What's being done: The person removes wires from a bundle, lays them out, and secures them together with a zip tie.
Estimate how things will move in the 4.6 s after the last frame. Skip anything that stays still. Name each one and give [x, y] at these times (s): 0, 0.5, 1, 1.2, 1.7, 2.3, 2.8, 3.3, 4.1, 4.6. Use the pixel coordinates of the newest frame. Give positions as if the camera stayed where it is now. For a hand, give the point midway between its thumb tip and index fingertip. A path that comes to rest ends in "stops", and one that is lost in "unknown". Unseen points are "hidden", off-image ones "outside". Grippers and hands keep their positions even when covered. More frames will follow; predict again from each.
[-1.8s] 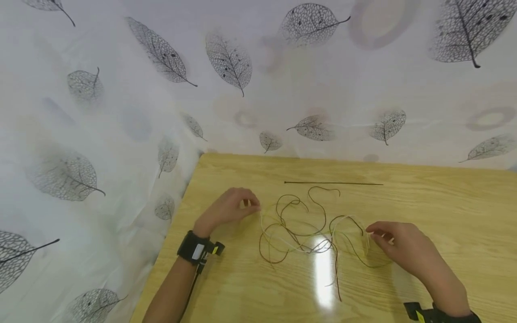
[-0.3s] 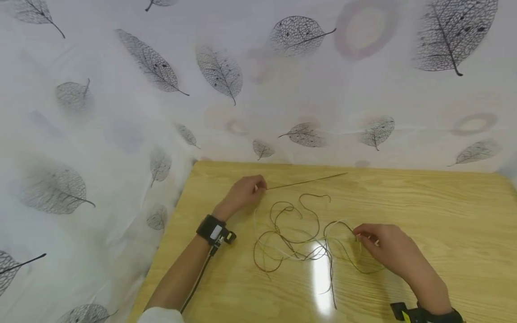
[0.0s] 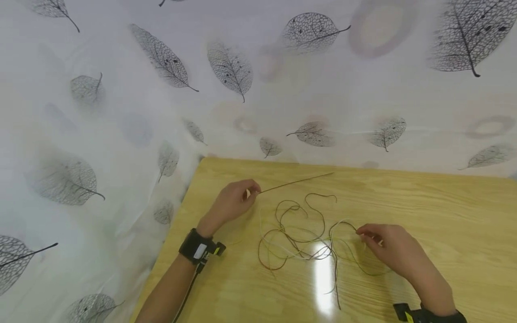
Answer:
black zip tie: [296, 182] [288, 196] [292, 205] [291, 207] [287, 234] [286, 257] [288, 283] [287, 297] [290, 274] [291, 273]
left hand: [258, 194] [250, 206] [253, 218] [253, 223] [256, 232] [261, 236] [262, 237] [264, 239] [266, 242] [271, 248]
right hand: [360, 236] [364, 232] [326, 218] [313, 215] [306, 230] [302, 250] [295, 284] [293, 301] [298, 276] [300, 271]

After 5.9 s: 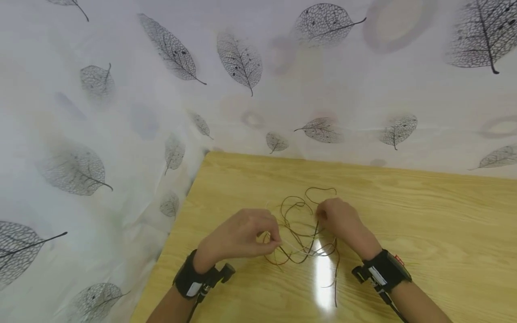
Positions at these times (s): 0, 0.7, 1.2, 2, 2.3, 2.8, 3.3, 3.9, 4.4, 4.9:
black zip tie: [303, 260] [305, 260] [306, 264] [306, 258] [309, 255] [314, 249] stops
left hand: [276, 245] [278, 245] [278, 244] [299, 233] [306, 223] [308, 217] [310, 218] [310, 218] stops

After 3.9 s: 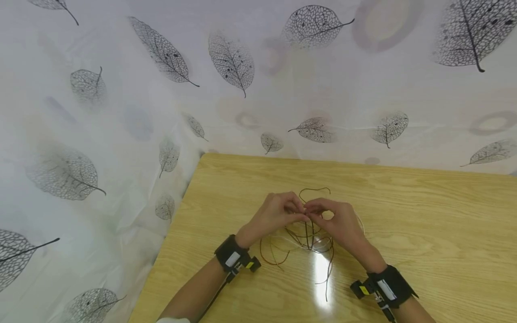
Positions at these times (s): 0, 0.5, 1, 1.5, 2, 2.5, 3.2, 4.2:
black zip tie: [310, 246] [310, 246] [309, 245] [305, 243] [305, 243] [307, 242] [308, 236] [309, 229]
right hand: [307, 213] [308, 209] [309, 210] [309, 210] [306, 215] [308, 214] [316, 212] [325, 215]

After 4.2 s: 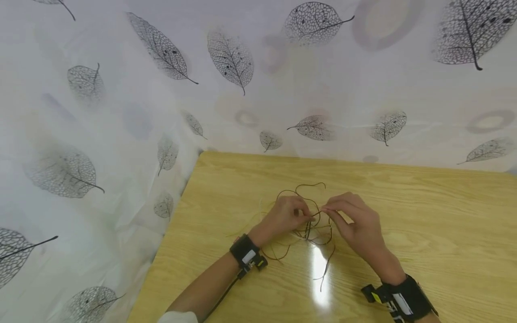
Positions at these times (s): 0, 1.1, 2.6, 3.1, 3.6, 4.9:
black zip tie: [309, 226] [329, 216] [330, 219] [336, 218] [342, 212] [348, 215]
bunch of thin colored wires: [309, 230] [314, 225] [317, 225] stops
left hand: [312, 221] [312, 224] [302, 226] [301, 225] [308, 228] [324, 226]
right hand: [324, 213] [340, 205] [333, 219] [339, 219] [329, 217] [331, 216]

